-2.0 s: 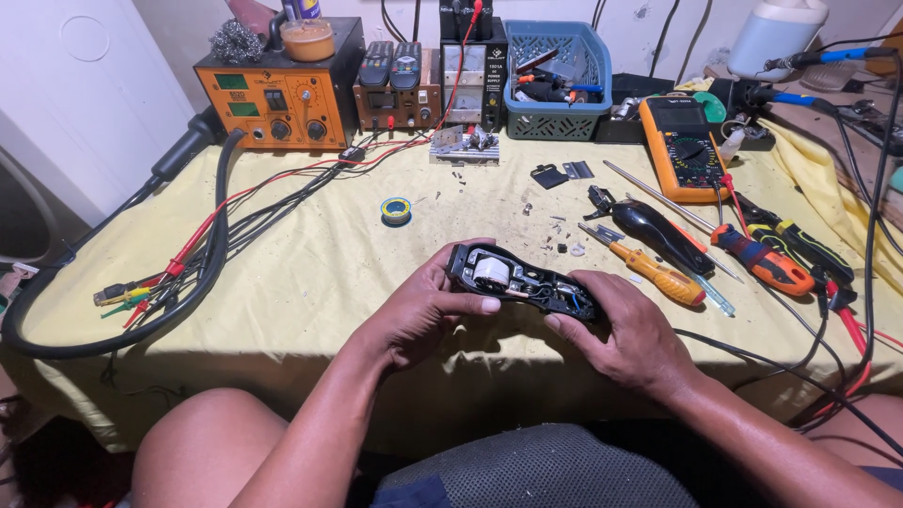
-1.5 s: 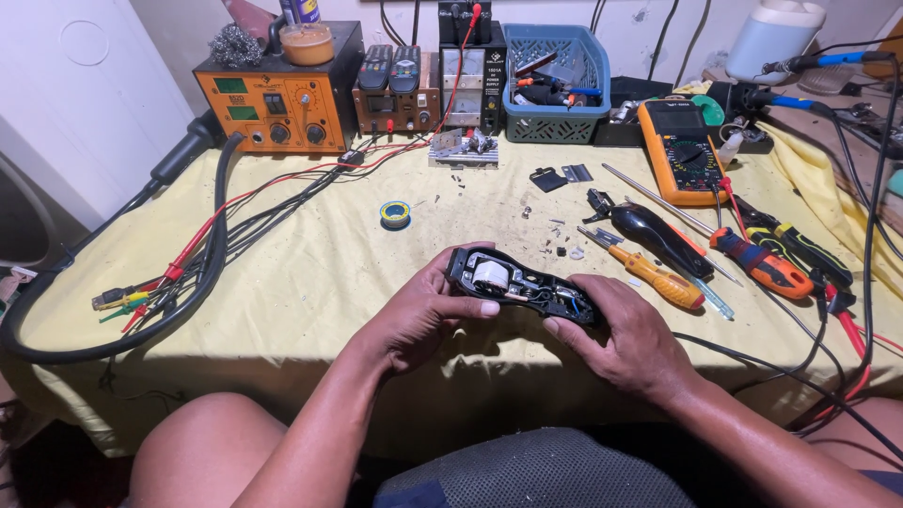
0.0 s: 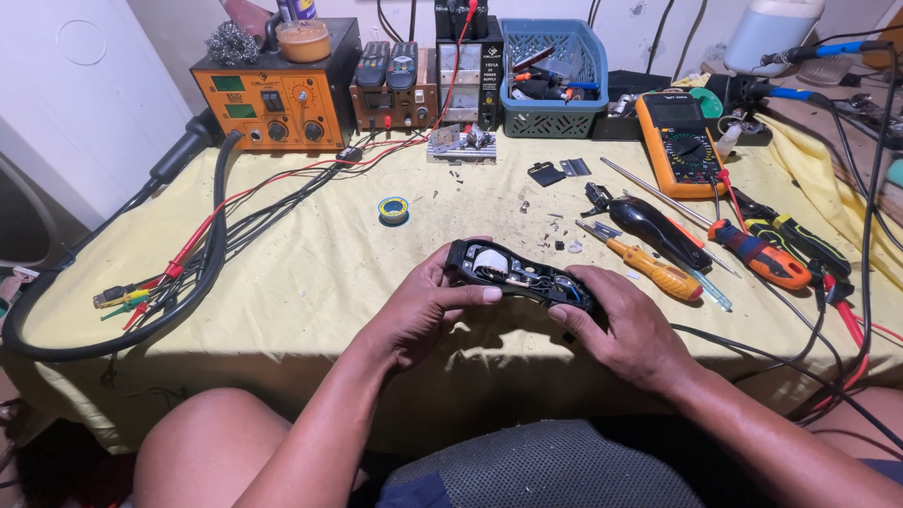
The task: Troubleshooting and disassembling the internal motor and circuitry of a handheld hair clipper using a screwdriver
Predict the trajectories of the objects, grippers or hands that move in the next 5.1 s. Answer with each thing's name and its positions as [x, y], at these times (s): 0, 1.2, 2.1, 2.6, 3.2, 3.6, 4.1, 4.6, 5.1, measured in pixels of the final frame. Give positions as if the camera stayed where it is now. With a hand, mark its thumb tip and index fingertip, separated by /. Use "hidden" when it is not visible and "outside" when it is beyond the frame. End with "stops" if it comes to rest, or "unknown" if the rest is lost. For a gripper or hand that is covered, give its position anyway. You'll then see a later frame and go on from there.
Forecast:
opened black hair clipper: [519, 275] [531, 256] [554, 244] stops
left hand: [504, 300]/[492, 246] [517, 232]/[491, 256] [564, 211]/[499, 237] [558, 203]/[499, 233] [557, 206]/[500, 234] stops
right hand: [558, 306]/[561, 273] [556, 259]/[556, 286] [586, 243]/[573, 275] [590, 236]/[583, 273] [586, 233]/[591, 267] [581, 240]/[591, 274] [582, 235]/[594, 268] [581, 238]/[584, 275] [576, 234]/[582, 275]

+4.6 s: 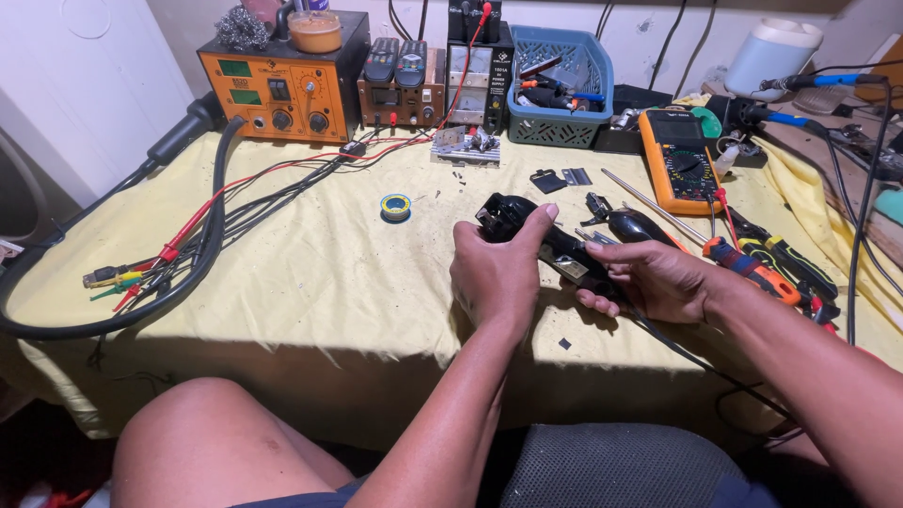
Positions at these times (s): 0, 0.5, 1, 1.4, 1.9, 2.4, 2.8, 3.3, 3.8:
opened black hair clipper: [550, 247] [550, 247] [551, 248] [545, 252] [539, 253] [538, 253] [538, 253] [538, 253] [526, 257]
left hand: [558, 209]/[503, 238] [557, 210]/[502, 238] [553, 211]/[500, 242] [536, 215]/[489, 250] [525, 220]/[481, 258] [526, 220]/[486, 258] [523, 220]/[484, 257] [524, 219]/[486, 257] [524, 265]/[500, 242]
right hand: [582, 243]/[582, 280] [578, 239]/[580, 279] [576, 245]/[575, 282] [569, 233]/[571, 274] [559, 238]/[561, 285] [565, 240]/[564, 278] [559, 241]/[567, 277] [563, 241]/[565, 277] [571, 278]/[560, 267]

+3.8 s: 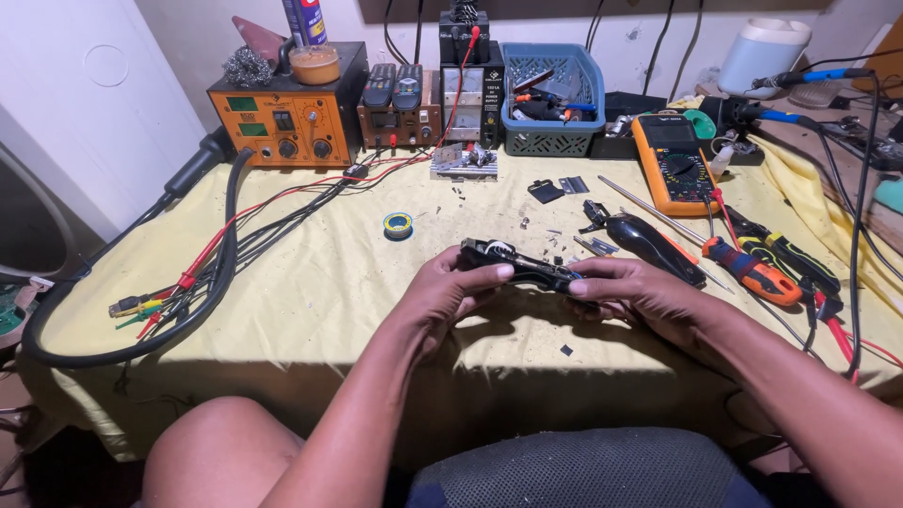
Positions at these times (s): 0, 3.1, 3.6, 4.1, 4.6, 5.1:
opened black hair clipper: [525, 270] [520, 294] stops
black two-pin power plug: hidden hidden [723, 485] [744, 500] hidden hidden
left hand: [522, 277]/[499, 256] [494, 325]/[482, 263] [488, 330]/[487, 263] [488, 330]/[491, 264] [488, 328]/[491, 260] [487, 327]/[478, 255]

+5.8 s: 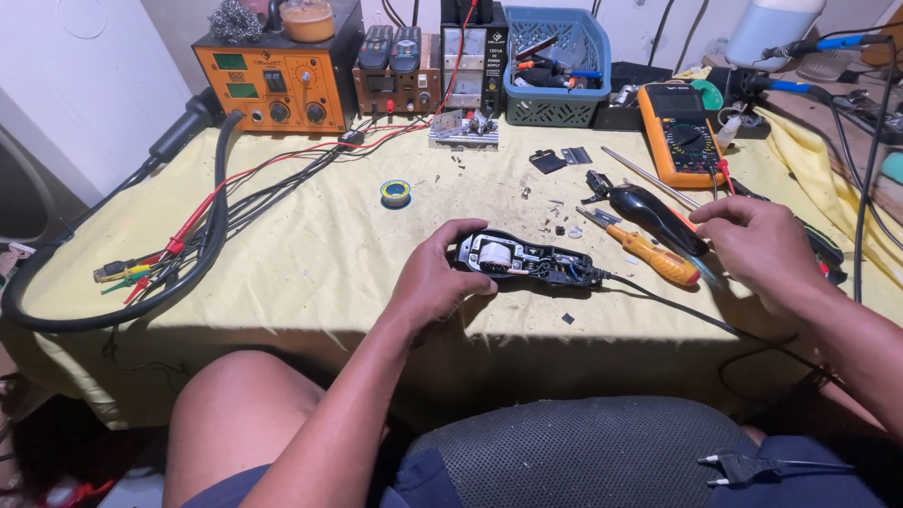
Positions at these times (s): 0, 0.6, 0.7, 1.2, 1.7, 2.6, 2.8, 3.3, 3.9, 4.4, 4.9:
opened black hair clipper: [526, 261] [527, 261] [527, 262] [529, 262] [528, 262] [531, 260] [536, 260] [538, 259] [541, 259] stops
slim orange screwdriver: [683, 220] [677, 216] [677, 217] [677, 158] [592, 205] [584, 248] [592, 248] [594, 249] [600, 237] [606, 232] [601, 214]
left hand: [490, 290]/[489, 228] [493, 290]/[490, 229] [493, 290]/[490, 229] [496, 289]/[491, 229] [495, 290]/[487, 229] [499, 292]/[489, 232] [509, 292]/[494, 233] [514, 290]/[495, 234] [519, 288]/[496, 233] [522, 287]/[499, 233] [514, 292]/[502, 230]
right hand: [706, 225]/[688, 225] [681, 219]/[684, 218] [680, 225]/[684, 218] [655, 175]/[662, 169] [569, 219]/[566, 213] [563, 258]/[554, 244] [572, 259]/[560, 245] [575, 259]/[563, 243] [578, 248]/[568, 235] [587, 242]/[577, 227] [580, 233]/[583, 234]

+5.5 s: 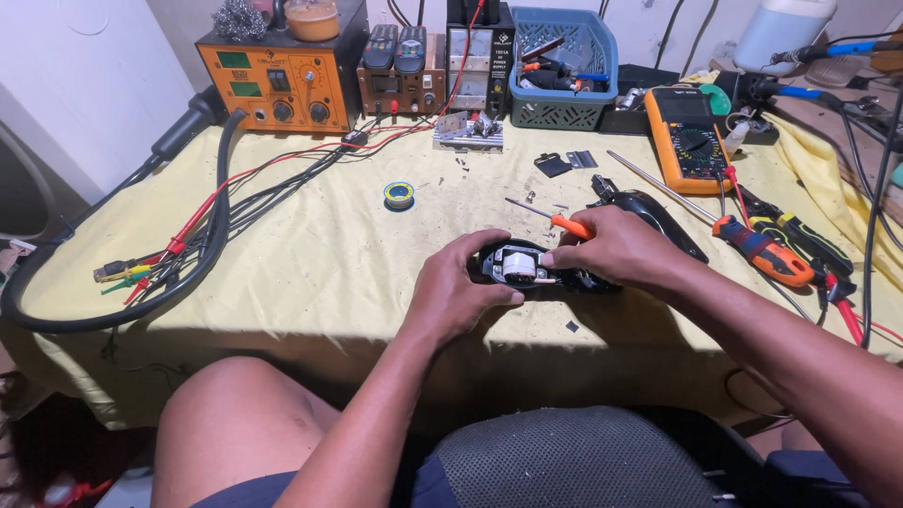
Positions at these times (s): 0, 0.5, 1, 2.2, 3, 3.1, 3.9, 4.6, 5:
slim orange screwdriver: [577, 229] [613, 224] [619, 258] [622, 275] [616, 255] stops
left hand: [515, 302]/[504, 237] [511, 302]/[509, 234] [489, 275]/[505, 230] [506, 258]/[504, 246] [477, 247]/[489, 225] [477, 248]/[489, 227] [479, 248]/[488, 226] [518, 273]/[485, 232] [521, 293]/[493, 230]
right hand: [551, 261]/[561, 259] [594, 242]/[589, 248] [589, 285]/[586, 282] [599, 303]/[593, 276] [597, 276]/[590, 272] [596, 274]/[589, 270] [597, 272]/[590, 266] [597, 267]/[591, 263] [594, 262]/[592, 264]

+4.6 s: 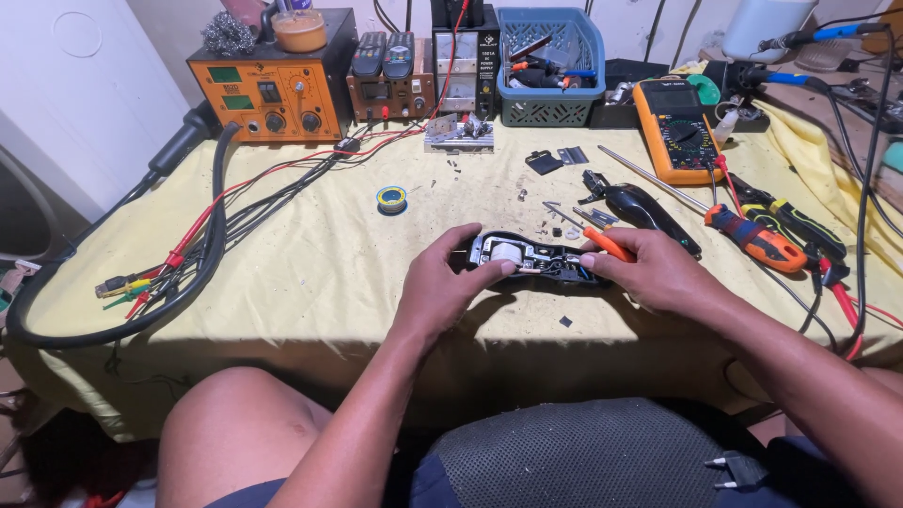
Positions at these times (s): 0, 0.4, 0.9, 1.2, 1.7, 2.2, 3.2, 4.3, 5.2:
slim orange screwdriver: [608, 244] [607, 242] [681, 213] [696, 202] [657, 214] [654, 191] [579, 240] [575, 236] [571, 233]
left hand: [510, 270]/[478, 231] [515, 290]/[486, 229] stops
right hand: [590, 261]/[585, 257] [587, 256]/[586, 258] [670, 186]/[644, 197] [677, 212]/[669, 220] [639, 232]/[637, 231] [619, 213]/[620, 215] [553, 266]/[542, 255] [555, 258]/[547, 253] [552, 256]/[545, 255]

